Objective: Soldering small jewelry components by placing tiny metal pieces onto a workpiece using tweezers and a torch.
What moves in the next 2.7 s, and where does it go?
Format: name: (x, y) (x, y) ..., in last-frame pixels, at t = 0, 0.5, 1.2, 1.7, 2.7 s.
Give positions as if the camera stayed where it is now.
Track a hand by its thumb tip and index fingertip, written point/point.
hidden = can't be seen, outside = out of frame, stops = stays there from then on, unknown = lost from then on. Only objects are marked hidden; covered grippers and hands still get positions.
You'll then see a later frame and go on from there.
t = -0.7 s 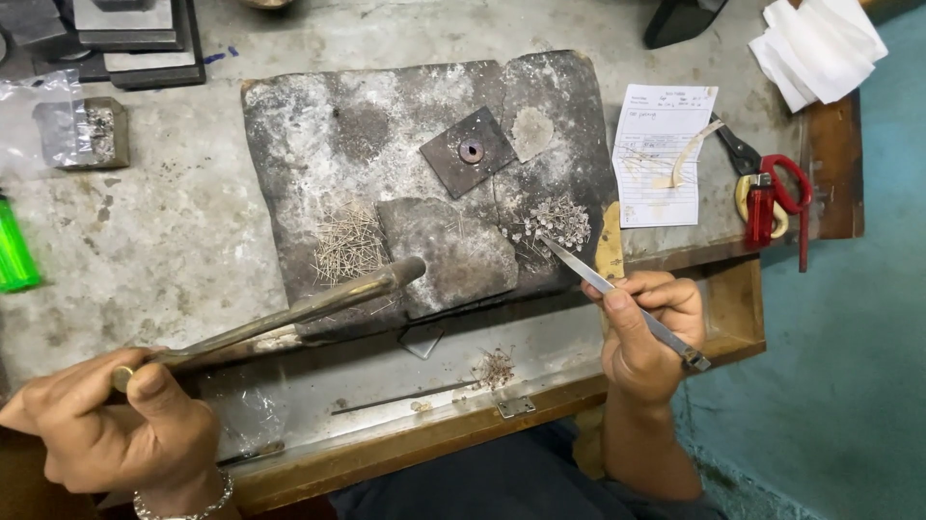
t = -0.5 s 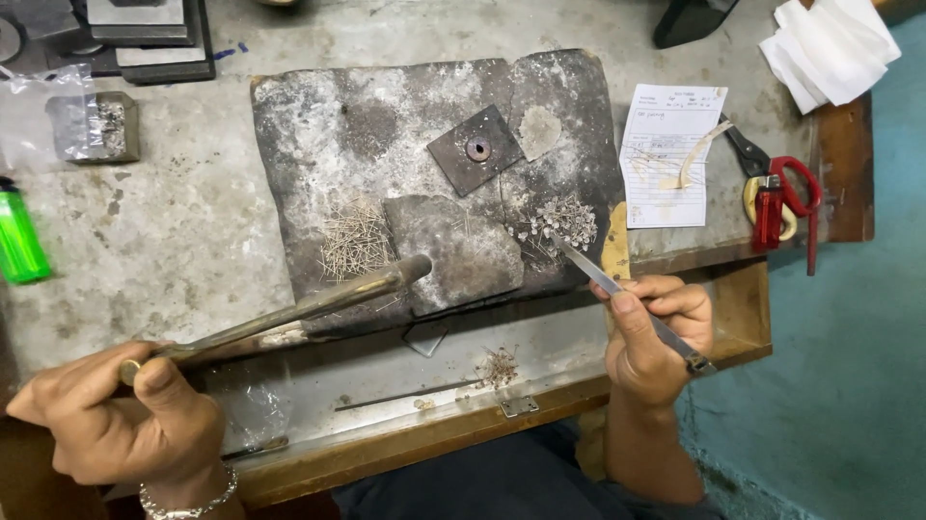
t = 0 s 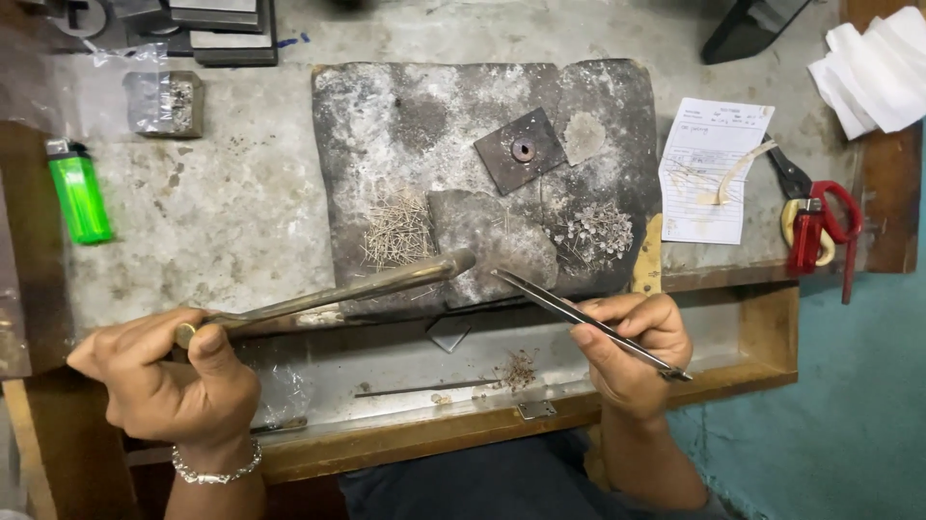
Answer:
steel tweezers: (593, 326) (590, 329) (642, 328) (663, 319) (607, 330)
left hand: (204, 327)/(198, 329) (205, 325)/(202, 328) (198, 329)/(185, 329) (193, 329)/(185, 331) (216, 327)/(218, 334)
right hand: (579, 330)/(624, 330) (577, 335)/(620, 337) (634, 326)/(670, 336) (656, 311)/(694, 326) (596, 330)/(645, 333)

